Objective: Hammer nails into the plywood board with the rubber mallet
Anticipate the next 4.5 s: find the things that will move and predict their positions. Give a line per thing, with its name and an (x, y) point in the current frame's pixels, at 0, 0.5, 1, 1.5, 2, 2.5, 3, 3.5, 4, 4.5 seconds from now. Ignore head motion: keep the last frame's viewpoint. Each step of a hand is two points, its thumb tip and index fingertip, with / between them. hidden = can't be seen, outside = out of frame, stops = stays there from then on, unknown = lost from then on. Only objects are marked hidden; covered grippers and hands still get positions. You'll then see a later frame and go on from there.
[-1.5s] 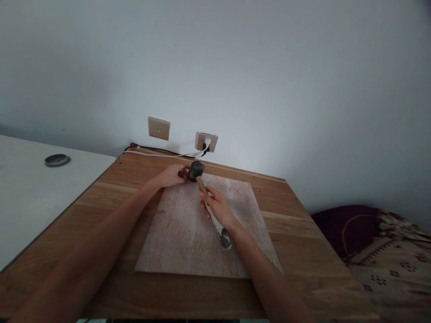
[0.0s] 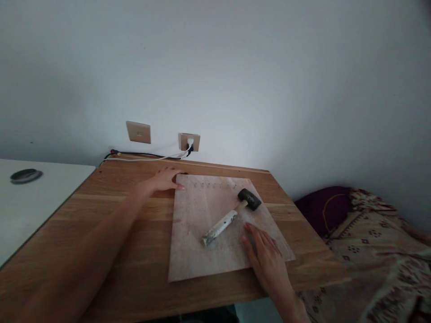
rubber mallet with white handle: (232, 215) (232, 215) (232, 215) (232, 215) (224, 215) stops
plywood board: (222, 224) (260, 214) (236, 219) (196, 221) stops
left hand: (183, 188)/(183, 173) (230, 192)/(230, 183) (209, 189)/(209, 182) (176, 183)/(175, 178) (174, 181)/(176, 182) (183, 161)/(181, 162) (184, 182)/(182, 182) (181, 158)/(180, 163) (190, 182)/(189, 183) (186, 166)/(184, 171)
right hand: (244, 239)/(244, 227) (303, 236)/(304, 225) (290, 250)/(280, 238) (236, 202)/(241, 193) (238, 195)/(239, 185) (226, 178)/(224, 179) (215, 181)/(218, 185) (225, 166)/(219, 173) (212, 172)/(210, 176) (202, 179)/(203, 183)

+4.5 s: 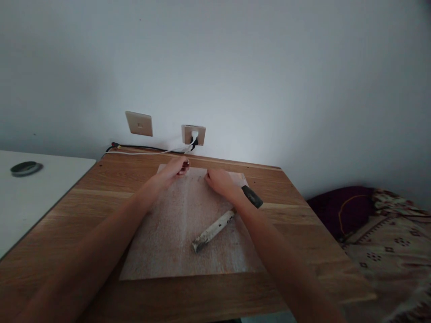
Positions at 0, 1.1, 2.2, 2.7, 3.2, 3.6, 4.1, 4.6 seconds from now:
rubber mallet with white handle: (227, 217) (227, 217) (227, 217) (227, 217) (227, 217) (227, 217) (227, 217) (244, 240)
plywood board: (197, 222) (197, 222) (204, 219) (151, 220) (120, 219) (170, 220) (200, 232) (200, 232)
bunch of small metal nails: hidden (198, 183) (202, 200) stops
left hand: (189, 161)/(187, 167) (201, 170)/(207, 174) (151, 227)/(148, 216) (81, 219)/(83, 219) (37, 214)/(31, 214) (110, 232)/(109, 221) (158, 243)/(164, 233) (182, 215)/(187, 214)
right hand: (206, 175)/(208, 179) (200, 171)/(193, 171) (262, 245)/(259, 231) (215, 245)/(210, 228) (180, 250)/(175, 231) (231, 239)/(229, 230) (232, 244)/(226, 228) (241, 237)/(235, 242)

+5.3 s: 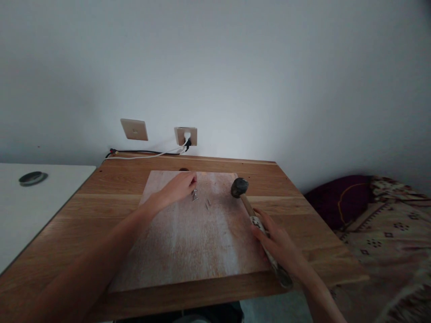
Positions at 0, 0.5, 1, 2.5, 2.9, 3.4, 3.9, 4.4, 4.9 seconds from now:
rubber mallet with white handle: (256, 224) (255, 222) (256, 218) (251, 207) (242, 205) (238, 205) (241, 207) (243, 207) (238, 205)
left hand: (194, 184)/(196, 186) (222, 182)/(224, 185) (223, 184)/(226, 179) (214, 181)/(217, 182) (216, 183)/(219, 177) (199, 188)/(202, 189) (190, 191)/(192, 194) (204, 181)/(212, 179) (208, 183)/(211, 178)
right hand: (252, 226)/(250, 210) (254, 223)/(249, 212) (251, 214)/(248, 216) (244, 200)/(246, 206) (236, 202)/(233, 200) (231, 202)/(227, 196) (233, 204)/(229, 199) (235, 204)/(232, 197) (232, 202)/(228, 196)

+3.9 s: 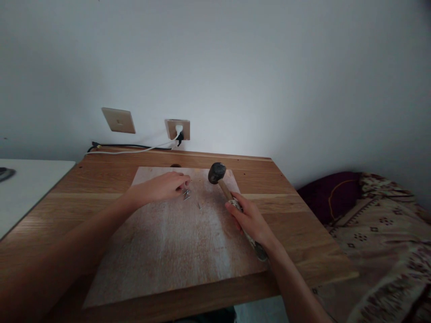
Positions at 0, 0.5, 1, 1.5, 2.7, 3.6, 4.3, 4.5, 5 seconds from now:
rubber mallet with white handle: (235, 205) (237, 205) (234, 203) (224, 204) (227, 203) (216, 201) (217, 200) (216, 200) (212, 198)
left hand: (181, 189)/(183, 193) (197, 179)/(206, 177) (201, 181)/(205, 175) (200, 181)/(204, 171) (191, 180)/(194, 179) (183, 194)/(188, 189) (181, 179)/(183, 178) (181, 179)/(185, 180) (182, 181)/(187, 173)
right hand: (227, 204)/(223, 197) (229, 204)/(226, 196) (226, 202)/(221, 195) (216, 203)/(213, 195) (219, 201)/(216, 194) (207, 200)/(204, 194) (207, 198)/(206, 191) (207, 199)/(205, 192) (203, 199)/(201, 190)

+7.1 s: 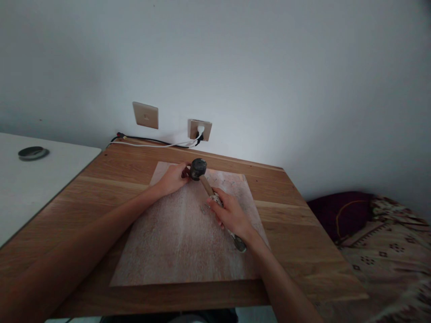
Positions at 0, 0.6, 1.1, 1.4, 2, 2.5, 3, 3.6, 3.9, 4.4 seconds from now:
rubber mallet with white handle: (216, 200) (230, 196) (227, 196) (216, 192) (207, 196) (217, 191) (228, 190) (224, 191) (219, 194) (197, 197)
right hand: (208, 200)/(205, 192) (223, 193)/(219, 188) (219, 194)/(216, 190) (208, 191)/(206, 187) (202, 198)/(197, 187) (213, 193)/(209, 182) (226, 187)/(222, 182) (221, 189)/(218, 182) (214, 192)/(211, 188) (192, 198)/(186, 191)

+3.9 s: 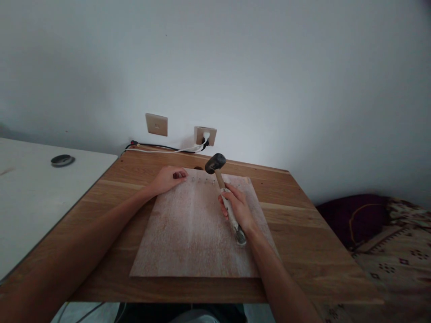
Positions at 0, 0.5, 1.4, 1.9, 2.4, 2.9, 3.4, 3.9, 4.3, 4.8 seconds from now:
rubber mallet with white handle: (225, 195) (204, 197) (239, 233) (231, 215) stops
plywood board: (207, 223) (207, 223) (207, 223) (212, 224) (279, 224) (281, 221) (225, 216) (207, 217) (203, 217) (203, 217)
left hand: (186, 179)/(186, 177) (185, 179)/(187, 170) (210, 179)/(212, 172) (167, 227)/(168, 215) (243, 244)/(243, 227) (257, 243)/(256, 225) (186, 234)/(186, 220) (187, 198)/(187, 190) (185, 177)/(190, 173) (190, 168)/(190, 166)
right hand: (221, 192)/(217, 189) (200, 198)/(195, 192) (235, 222)/(230, 222) (238, 248)/(234, 233) (305, 240)/(300, 228) (339, 260)/(325, 246) (281, 251)/(278, 238) (245, 199)/(249, 189) (248, 196)/(248, 190) (232, 174)/(235, 172)

